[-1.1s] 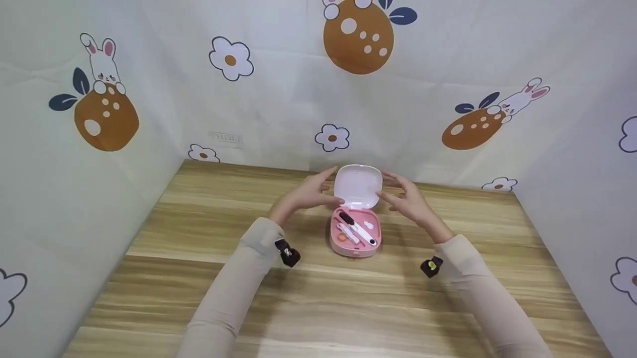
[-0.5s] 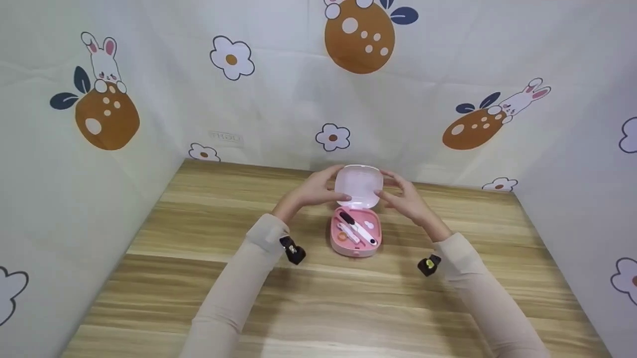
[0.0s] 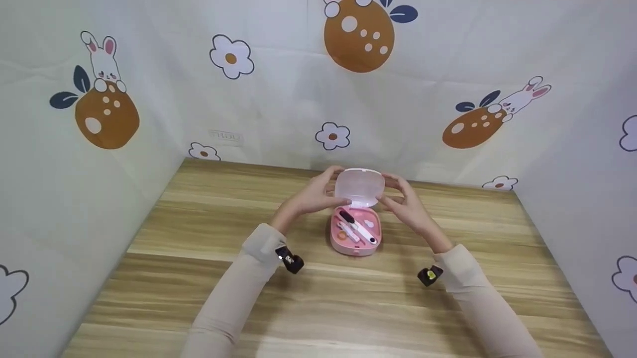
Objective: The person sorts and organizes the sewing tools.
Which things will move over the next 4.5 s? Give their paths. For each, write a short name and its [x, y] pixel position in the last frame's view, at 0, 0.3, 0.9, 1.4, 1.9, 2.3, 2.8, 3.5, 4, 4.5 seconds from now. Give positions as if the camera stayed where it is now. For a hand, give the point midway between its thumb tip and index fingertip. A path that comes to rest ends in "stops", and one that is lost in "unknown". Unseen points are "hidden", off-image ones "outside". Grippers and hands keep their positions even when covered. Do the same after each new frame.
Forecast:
pale pink hinged lid of the sewing kit case: [359, 187] [360, 189] [362, 194] [361, 201] [359, 207] [359, 212] [359, 216] [358, 222] stops
left hand: [344, 189] [344, 190] [344, 193] [342, 202] [340, 210] [339, 216] [339, 220] [340, 228] stops
right hand: [377, 188] [378, 190] [379, 196] [379, 205] [375, 214] [372, 220] [370, 225] [368, 231] stops

